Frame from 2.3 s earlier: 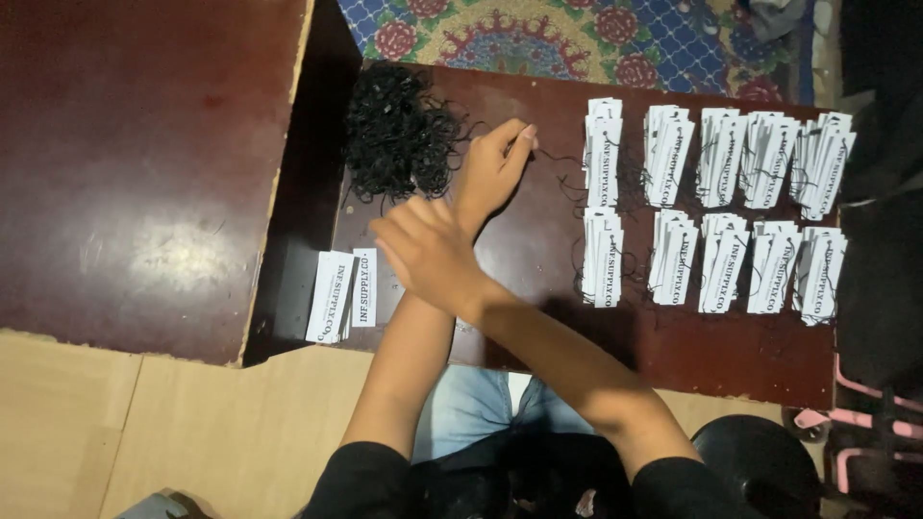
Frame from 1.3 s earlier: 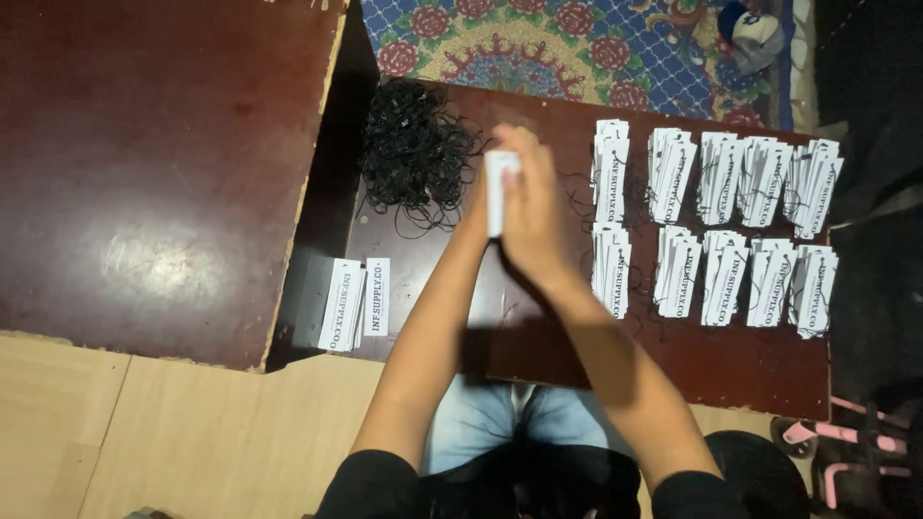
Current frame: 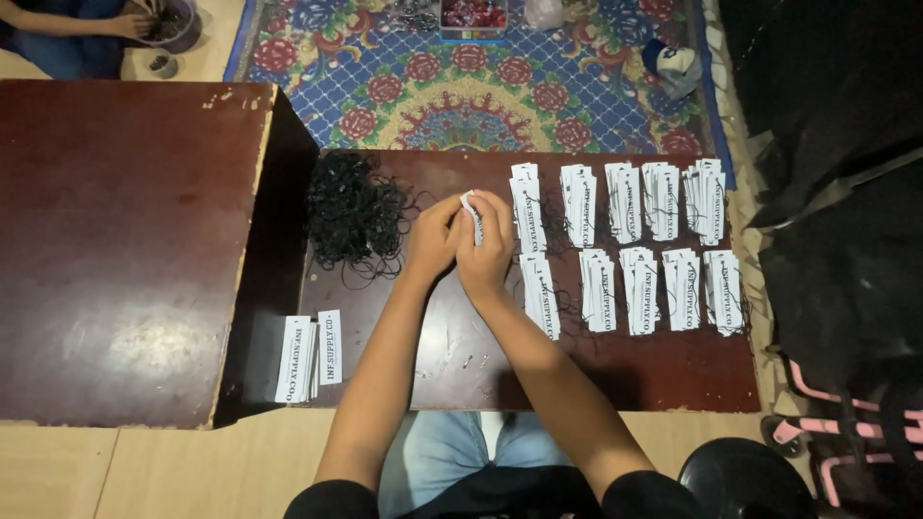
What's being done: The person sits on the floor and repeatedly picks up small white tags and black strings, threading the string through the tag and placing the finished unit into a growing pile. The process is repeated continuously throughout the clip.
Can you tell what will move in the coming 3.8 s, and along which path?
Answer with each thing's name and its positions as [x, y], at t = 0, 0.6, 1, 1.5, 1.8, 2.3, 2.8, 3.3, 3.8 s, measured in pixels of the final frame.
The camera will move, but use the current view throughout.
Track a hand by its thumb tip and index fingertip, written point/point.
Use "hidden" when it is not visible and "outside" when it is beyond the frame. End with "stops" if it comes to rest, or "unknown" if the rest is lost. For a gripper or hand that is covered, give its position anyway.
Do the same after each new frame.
left hand: [464, 210]/[477, 199] [464, 212]/[475, 211] [460, 213]/[471, 208] [464, 204]/[455, 230] [458, 200]/[451, 231] [462, 203]/[472, 204] [465, 203]/[477, 202] [462, 199]/[472, 201] [449, 189]/[453, 192]
right hand: [467, 209]/[468, 199] [460, 211]/[464, 202] [466, 209]/[469, 201] [475, 204]/[476, 197] [473, 205]/[474, 198] [472, 204]/[472, 199] [471, 204]/[471, 198] [469, 206]/[471, 202] [463, 209]/[462, 217]

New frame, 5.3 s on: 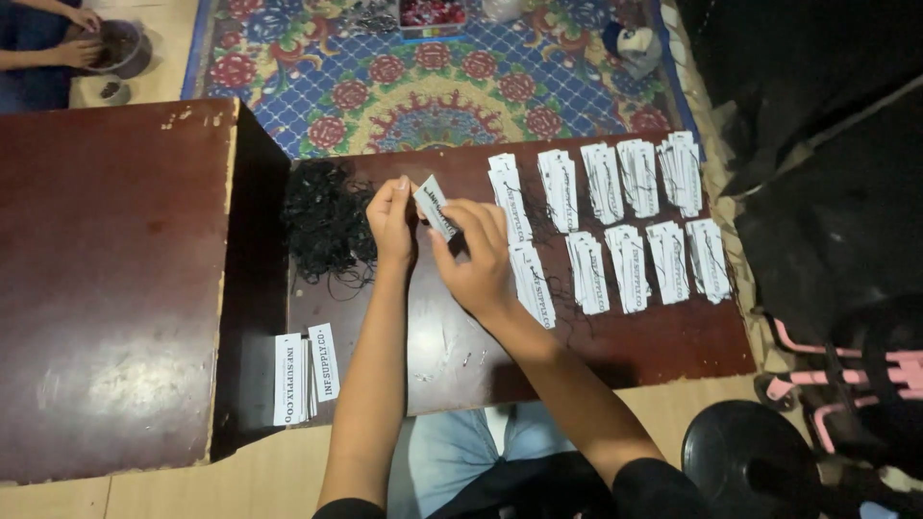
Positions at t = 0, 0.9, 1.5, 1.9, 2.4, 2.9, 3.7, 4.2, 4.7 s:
white printed paper tag: [436, 208] [535, 287] [530, 282] [537, 289] stops
thin black string: [415, 193] [520, 289] [510, 287] [510, 287] hidden hidden hidden hidden hidden
thin black string: hidden hidden hidden hidden hidden hidden [392, 192] [422, 196] [408, 190]
left hand: [402, 177]/[419, 193] [419, 180]/[430, 193] [449, 194]/[452, 204] [447, 194]/[450, 204] [458, 202]/[457, 209] [370, 227]/[376, 230] [432, 199]/[437, 200] [434, 205]/[454, 186] [398, 185]/[409, 185]
right hand: [429, 227]/[440, 212] [531, 302]/[542, 292] [532, 302]/[541, 291] [527, 295]/[536, 285] [472, 279]/[476, 275] [357, 234]/[349, 227] [418, 200]/[414, 195] [462, 192]/[452, 184] [461, 200]/[446, 201]

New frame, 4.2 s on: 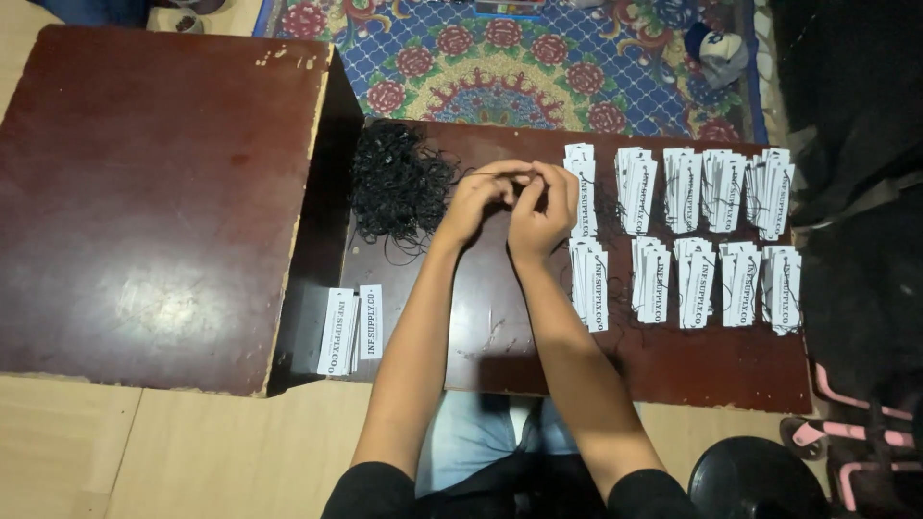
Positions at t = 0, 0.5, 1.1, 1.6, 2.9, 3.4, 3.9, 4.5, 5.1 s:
white printed paper tag: [337, 332] [337, 332] [337, 332] [337, 332] [380, 260] [525, 181] [519, 185] [522, 183] [504, 164]
thin black string: [498, 174] [484, 166] [508, 167] [499, 181] [528, 186] [501, 159] [506, 169] [509, 174] [496, 177]
left hand: [506, 185]/[530, 169] [472, 160]/[483, 161] [480, 166]/[495, 165] [439, 153]/[446, 159] [521, 174]/[523, 175] [496, 162]/[502, 153] [507, 174]/[518, 167] [512, 177]/[522, 174] [487, 161]/[488, 158]
right hand: [542, 176]/[534, 167] [538, 185]/[524, 184] [543, 179]/[535, 175] [547, 204]/[537, 208] [376, 262]/[372, 238] [523, 179]/[538, 165] [515, 180]/[520, 165] [522, 173]/[521, 170] [507, 189]/[504, 199]

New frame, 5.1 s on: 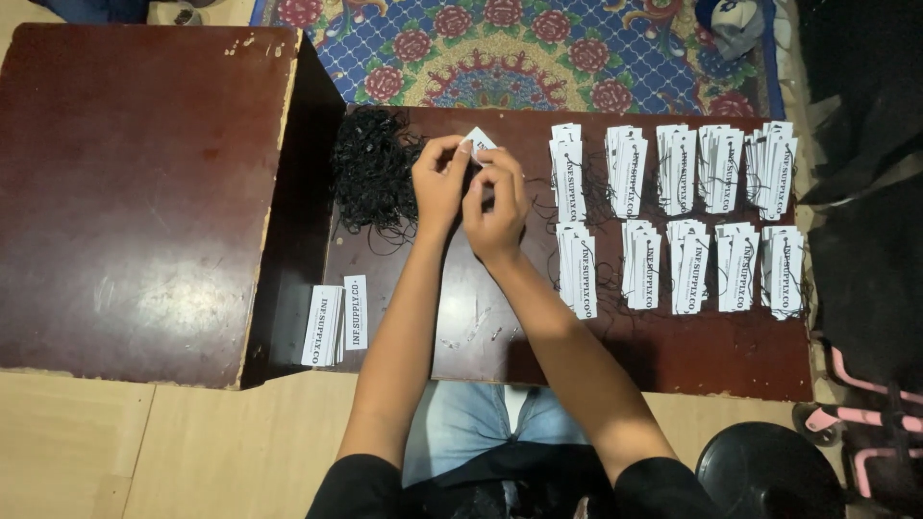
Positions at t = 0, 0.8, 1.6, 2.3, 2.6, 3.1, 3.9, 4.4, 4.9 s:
white printed paper tag: [480, 147] [472, 154] [694, 256] [647, 267] [637, 265] stops
left hand: [466, 145]/[468, 142] [451, 137]/[450, 133] [437, 131]/[461, 135] [439, 130]/[463, 135] [437, 131]/[463, 134] [440, 130]/[464, 134] [513, 171]/[512, 172] [517, 176]/[512, 179] [514, 169]/[509, 180]
right hand: [479, 174]/[477, 184] [469, 169]/[483, 157] [666, 273]/[693, 270] [643, 282]/[667, 276] [647, 285]/[676, 276] [639, 272]/[659, 257] [625, 268]/[649, 261] [394, 205]/[385, 193] [394, 190]/[388, 184]

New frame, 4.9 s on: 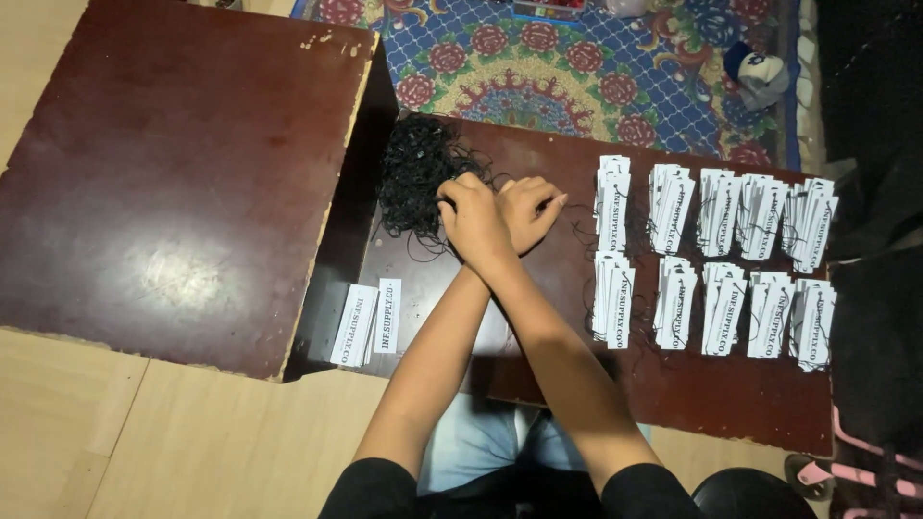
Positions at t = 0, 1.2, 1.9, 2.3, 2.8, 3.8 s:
thin black string: hidden [512, 168] [513, 162] [513, 176] [518, 161] [529, 159]
left hand: [568, 196]/[559, 207] [536, 183]/[549, 179] [450, 159]/[491, 180] [434, 156]/[483, 183] [477, 152]/[501, 163] [420, 172]/[425, 142]
right hand: [445, 202]/[441, 196] [545, 164]/[541, 149] [547, 151]/[539, 156] [561, 159]/[549, 175] [556, 146]/[555, 145] [593, 158]/[585, 137]

